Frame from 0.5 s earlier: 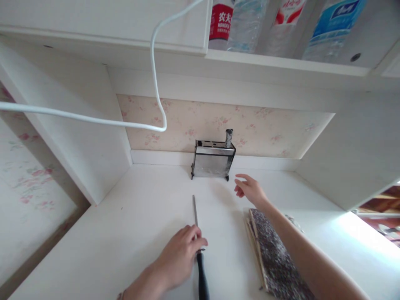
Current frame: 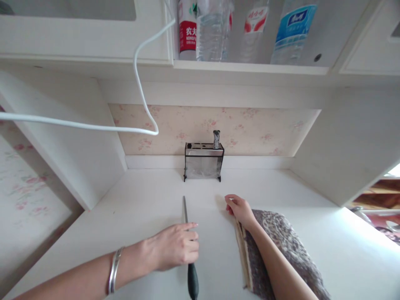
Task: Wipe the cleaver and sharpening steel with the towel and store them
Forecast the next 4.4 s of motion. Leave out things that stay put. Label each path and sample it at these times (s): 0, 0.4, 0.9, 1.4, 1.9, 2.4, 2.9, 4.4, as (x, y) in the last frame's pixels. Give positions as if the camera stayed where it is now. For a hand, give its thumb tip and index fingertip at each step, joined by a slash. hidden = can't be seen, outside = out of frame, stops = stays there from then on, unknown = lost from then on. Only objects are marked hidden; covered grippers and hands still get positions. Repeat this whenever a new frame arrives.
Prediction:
black-handled sharpening steel: (189, 250) (190, 153) (194, 115) (199, 112) (203, 116) (204, 130) (256, 141) (256, 141)
steel knife holder with black frame: (203, 162) (203, 162) (203, 162) (203, 162) (203, 162) (203, 162) (203, 162) (250, 164)
left hand: (193, 248)/(190, 256) (196, 151)/(190, 149) (198, 111)/(192, 111) (202, 108)/(198, 107) (208, 113)/(204, 112) (208, 133)/(204, 133) (201, 140)/(198, 138) (229, 152)/(232, 156)
right hand: (226, 198)/(224, 199) (227, 199)/(224, 200) (226, 199)/(223, 200) (224, 200)/(221, 202) (223, 200)/(220, 204) stops

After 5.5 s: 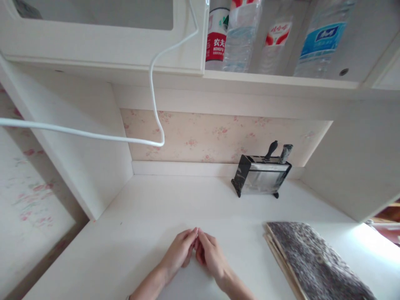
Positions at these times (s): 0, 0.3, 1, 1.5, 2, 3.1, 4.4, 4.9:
left hand: (200, 226)/(198, 245) (202, 232)/(199, 249) (202, 236)/(199, 249) stops
right hand: (200, 227)/(197, 248) (203, 231)/(199, 252) (201, 233)/(199, 254) (200, 234)/(199, 254) stops

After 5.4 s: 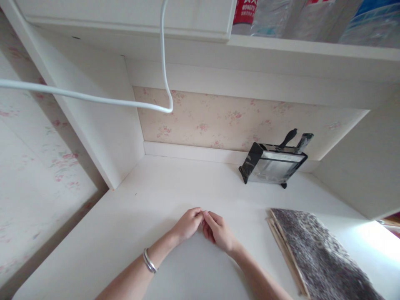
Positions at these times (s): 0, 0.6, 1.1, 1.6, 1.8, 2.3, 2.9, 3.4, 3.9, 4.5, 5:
steel knife holder with black frame: (273, 165) (273, 165) (273, 165) (273, 165) (273, 165) (273, 165) (274, 164) (275, 163) (264, 170) (226, 178) (218, 179)
left hand: (207, 212)/(205, 222) (207, 212)/(204, 222) (208, 212)/(206, 222) (207, 212)/(205, 222) (208, 212)/(205, 222) (211, 199)/(207, 209) (268, 162)/(254, 144) (263, 162)/(257, 139) (246, 162)/(249, 143) (203, 170)/(211, 150) (209, 155)/(210, 144)
right hand: (205, 211)/(204, 226) (206, 212)/(205, 226) (206, 211)/(204, 226) (206, 212)/(205, 226) (206, 211)/(204, 226) (210, 208)/(205, 222) (203, 217)/(206, 231) (206, 227)/(207, 235) (202, 222)/(204, 237) (200, 224)/(204, 239) (199, 225)/(202, 240)

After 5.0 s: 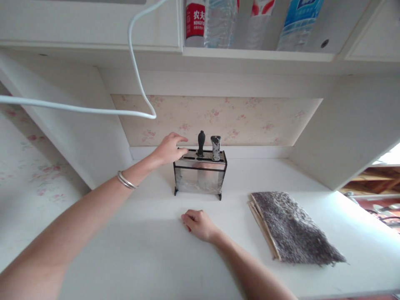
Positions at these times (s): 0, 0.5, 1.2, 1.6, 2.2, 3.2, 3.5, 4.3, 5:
cleaver with worn black handle: (216, 149) (216, 149) (216, 149) (216, 149) (216, 149) (156, 164) (112, 176) (132, 221) (137, 217)
black-handled sharpening steel: (201, 143) (201, 134) (156, 132) (106, 207) (107, 227) (112, 228) (113, 227) stops
left hand: (187, 151)/(188, 142) (204, 133)/(202, 134) (157, 132)/(156, 126) (111, 215)/(111, 205) (109, 249)/(111, 229) (115, 256)/(116, 229) (107, 248)/(116, 230) stops
right hand: (184, 215)/(188, 228) (185, 216)/(189, 228) (184, 216)/(189, 228) (183, 216)/(187, 227) (220, 152)/(227, 151) unknown

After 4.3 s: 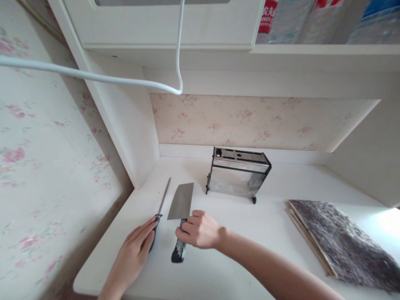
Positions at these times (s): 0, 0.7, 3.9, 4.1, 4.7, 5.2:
cleaver with worn black handle: (181, 215) (179, 211) (178, 244) stops
gray patterned towel: (338, 243) (338, 243) (339, 239) (324, 232) (212, 202) (200, 200)
left hand: (153, 236)/(158, 221) (154, 235)/(158, 222) (153, 188)/(151, 191) stops
right hand: (182, 232)/(181, 231) (185, 235)/(181, 234) (332, 267)/(330, 236) (313, 259)/(309, 232) (214, 223)/(204, 205) (202, 222)/(199, 206)

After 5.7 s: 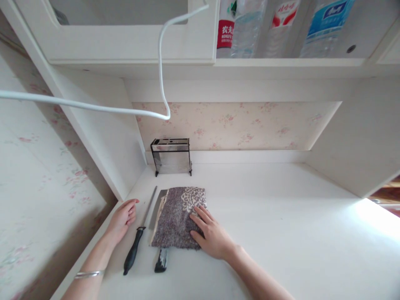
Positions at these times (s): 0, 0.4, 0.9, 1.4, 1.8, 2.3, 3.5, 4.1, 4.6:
right hand: (194, 234)/(191, 216) (229, 206)/(225, 207) (238, 216)/(233, 217) stops

